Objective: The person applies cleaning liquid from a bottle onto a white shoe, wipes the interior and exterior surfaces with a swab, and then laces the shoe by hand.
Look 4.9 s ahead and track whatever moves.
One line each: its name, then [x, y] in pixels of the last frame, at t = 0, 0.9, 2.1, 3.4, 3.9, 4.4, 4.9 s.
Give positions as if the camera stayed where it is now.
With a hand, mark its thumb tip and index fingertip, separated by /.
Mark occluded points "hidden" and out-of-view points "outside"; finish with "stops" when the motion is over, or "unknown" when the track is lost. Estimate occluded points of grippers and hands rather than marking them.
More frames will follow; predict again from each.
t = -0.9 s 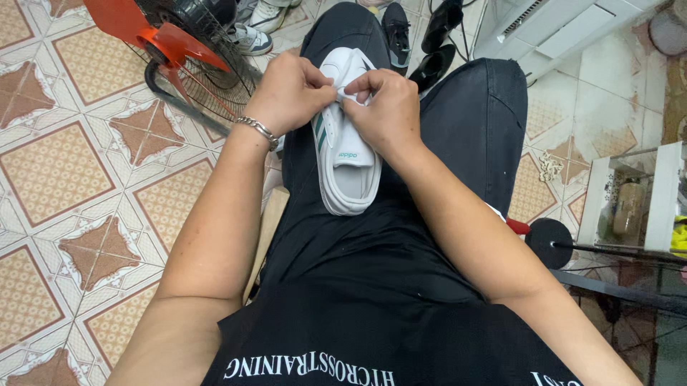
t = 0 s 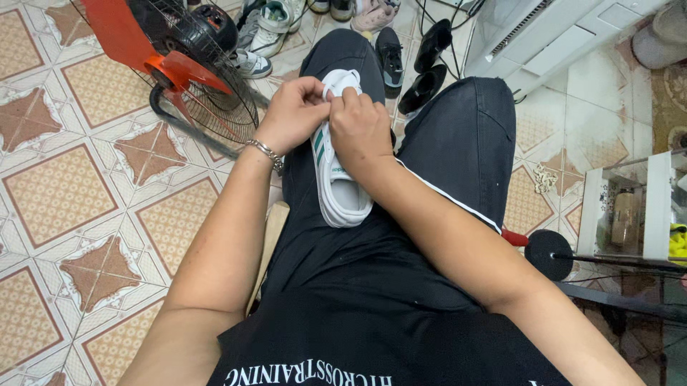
white shoelace: [331, 96] [321, 94] [323, 97] [407, 162] [390, 100] [386, 104] [362, 105]
left hand: [335, 105]/[332, 100] [331, 113]/[324, 100] [328, 113]/[323, 108] [372, 127]/[356, 127] outside/[239, 37] [334, 96]/[322, 66] [350, 113]/[348, 115]
right hand: [332, 98]/[339, 111] [338, 115]/[341, 120] [333, 111]/[338, 116] [486, 258]/[473, 229] [536, 175]/[527, 196] [497, 79]/[490, 71] [360, 98]/[361, 83]

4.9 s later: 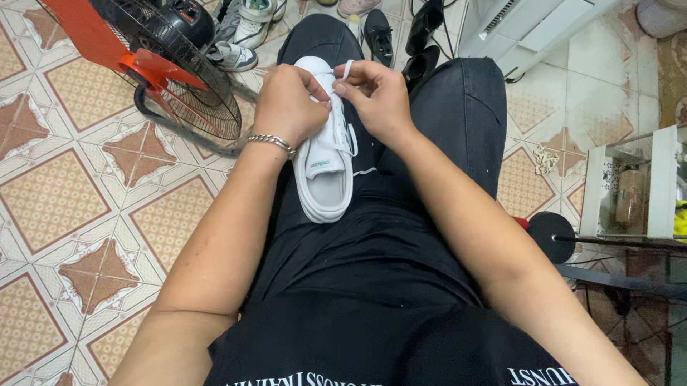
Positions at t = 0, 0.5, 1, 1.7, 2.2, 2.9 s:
right hand: [337, 87]/[337, 71] [340, 86]/[340, 85] [341, 89]/[332, 78] [334, 91]/[330, 56] [341, 102]/[330, 53] [354, 117]/[361, 75]

